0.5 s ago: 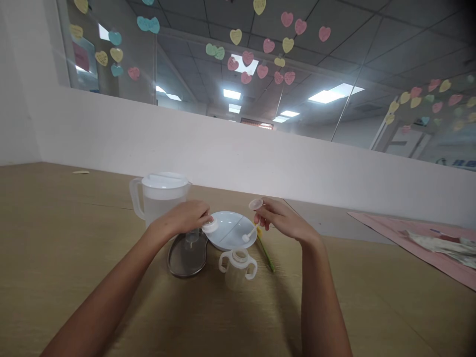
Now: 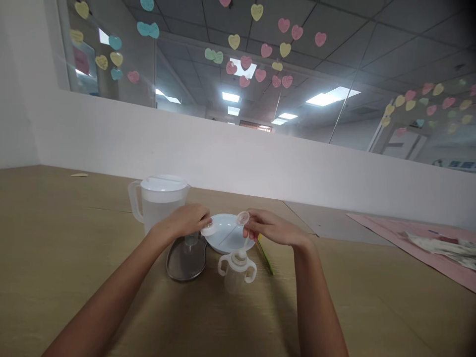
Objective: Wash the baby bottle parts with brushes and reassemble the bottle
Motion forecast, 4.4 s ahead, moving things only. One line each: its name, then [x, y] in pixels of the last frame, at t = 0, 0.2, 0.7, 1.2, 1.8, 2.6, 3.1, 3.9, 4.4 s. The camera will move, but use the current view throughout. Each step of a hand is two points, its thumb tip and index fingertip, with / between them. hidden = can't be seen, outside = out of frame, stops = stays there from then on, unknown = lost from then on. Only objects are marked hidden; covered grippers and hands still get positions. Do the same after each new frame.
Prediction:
white screw ring: [208, 229] [204, 223] [212, 212] [230, 207] [251, 239] [237, 254] stops
clear nipple with weighted straw: [243, 219] [240, 232] [238, 253] [238, 253] [238, 253] [238, 248] stops
left hand: [212, 219]/[204, 227] [203, 215]/[208, 219] [214, 208]/[213, 213] [232, 212]/[230, 217] [240, 273]/[238, 244] [236, 267]/[230, 242] [237, 266]/[235, 245] [234, 266]/[230, 241] [231, 271]/[231, 242]
right hand: [244, 223]/[242, 229] [241, 240]/[238, 241] [234, 231]/[226, 211] [230, 213]/[223, 206] [240, 240]/[248, 238] [244, 253]/[250, 239] [245, 256]/[249, 237] [232, 255]/[241, 249] [229, 256]/[235, 251]

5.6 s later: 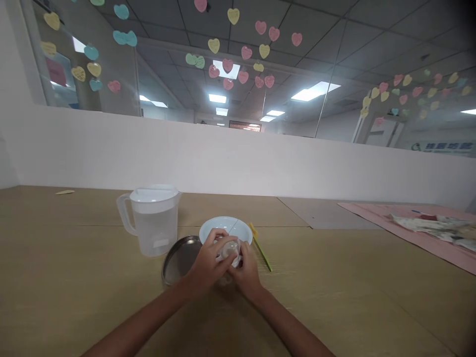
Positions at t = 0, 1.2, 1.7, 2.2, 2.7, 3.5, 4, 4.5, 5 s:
white screw ring: [233, 259] [231, 261] [231, 261] [231, 261] [229, 261] [232, 243] [254, 197] [249, 206] [230, 210]
clear nipple with weighted straw: hidden hidden [231, 250] [231, 250] [232, 244] [233, 233] [258, 195] [254, 203] [232, 207]
clear bottle cap: [229, 250] [231, 248] [240, 218] [234, 236] hidden hidden [232, 233] stops
right hand: [226, 259]/[232, 248] [224, 257]/[223, 243] [231, 227]/[234, 218] [230, 240]/[228, 235] [231, 266]/[217, 256] [239, 233]/[228, 230] [267, 193]/[264, 189] [254, 200]/[254, 196] [231, 209]/[231, 197]

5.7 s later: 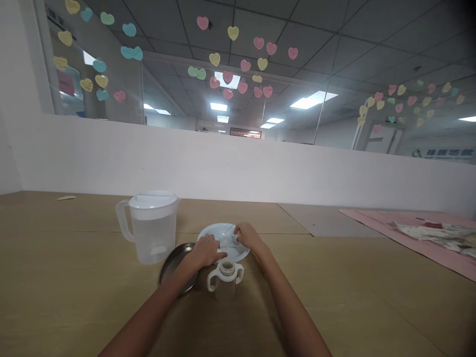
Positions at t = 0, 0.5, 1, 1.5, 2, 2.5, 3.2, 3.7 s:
white screw ring: [224, 239] [222, 250] stops
clear plastic pitcher with white lid: [153, 227] [153, 227] [156, 226] [170, 208] [184, 207] stops
left hand: [227, 253]/[219, 251] [165, 190]/[163, 188] [135, 198]/[133, 197] [189, 201]/[183, 184] [203, 207]/[205, 192] [205, 209]/[208, 205] stops
right hand: [238, 240]/[234, 235] [259, 233]/[256, 229] [270, 251]/[267, 250] stops

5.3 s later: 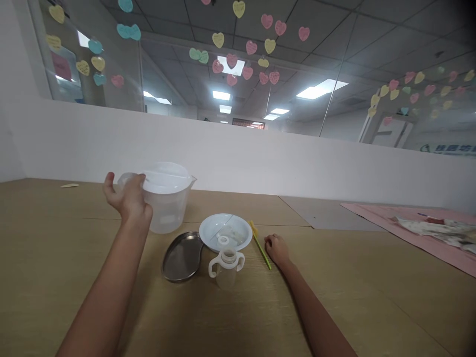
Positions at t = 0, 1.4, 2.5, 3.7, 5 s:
clear nipple with weighted straw: [236, 235] [236, 235] [231, 233] [213, 190] hidden
clear plastic pitcher with white lid: [164, 197] [159, 211] stops
yellow sponge brush with green handle: [260, 245] [260, 245] [256, 242] [236, 221] [248, 222]
left hand: [146, 173]/[112, 175] [141, 184]/[126, 181] [228, 237]/[231, 240] [215, 194]/[219, 192] [222, 235]/[228, 236]
right hand: [269, 242]/[266, 242] [268, 241]/[266, 241] [256, 248]/[255, 246] [250, 232]/[245, 225] [261, 231]/[258, 226]

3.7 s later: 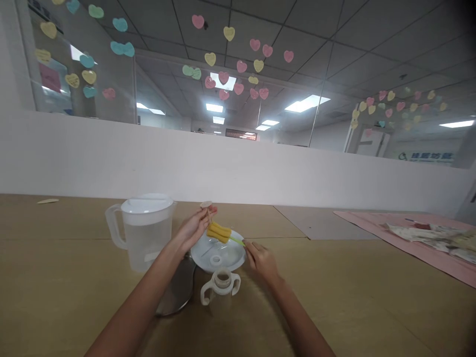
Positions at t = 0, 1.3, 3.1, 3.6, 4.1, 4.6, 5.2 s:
clear nipple with weighted straw: [206, 207] hidden [230, 256] [228, 255] [225, 253] [223, 221] [176, 272]
clear bottle cap: [216, 251] [221, 249] [180, 276] stops
yellow sponge brush with green handle: [232, 238] [244, 239] [252, 232] [247, 234] [246, 237] [241, 244] [245, 239]
left hand: [209, 211]/[213, 209] [217, 255]/[223, 255] [189, 270]/[194, 258] [229, 255]/[232, 250] [225, 258]/[229, 254] [222, 224]/[221, 214] [181, 270]/[188, 267]
right hand: [247, 250]/[241, 243] [259, 248]/[255, 242] [262, 244]/[261, 241] [259, 245]/[257, 242] [257, 248]/[254, 243] [253, 252]/[250, 249] [258, 250]/[254, 245]

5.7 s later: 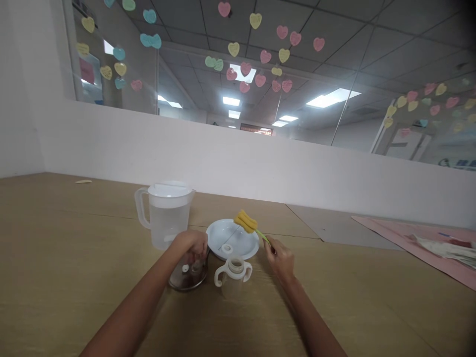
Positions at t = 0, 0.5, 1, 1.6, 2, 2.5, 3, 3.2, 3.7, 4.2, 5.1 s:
clear baby bottle with white handles: [234, 277] [234, 277] [234, 277] [234, 277] [234, 277] [234, 277] [234, 277] [234, 277] [234, 277] [239, 280] [227, 231]
white screw ring: [227, 249] [229, 236] [231, 220] [212, 226] [198, 263] [196, 265] [196, 267] [195, 266] [195, 267] hidden hidden
yellow sponge brush with green handle: [256, 231] [256, 231] [260, 232] [262, 231] [257, 232] [257, 234] [256, 233] [257, 232] [256, 232] [264, 228] [246, 238]
left hand: [197, 261]/[201, 263] [233, 252]/[228, 255] [240, 221]/[239, 223] [211, 231]/[211, 226] [204, 269]/[199, 260] [200, 272]/[199, 263] [199, 275]/[201, 262] [200, 269]/[201, 258] [203, 262]/[209, 251] [242, 287]/[251, 259] [225, 229]/[238, 226]
right hand: [267, 243]/[265, 239] [267, 242]/[265, 239] [266, 241]/[267, 250] [268, 242]/[270, 249] [267, 242]/[269, 249] [267, 243]/[269, 249] [266, 242]/[269, 249] [266, 243]/[269, 249] [268, 242]/[269, 249] [273, 239]/[273, 240] [258, 244]/[261, 243]

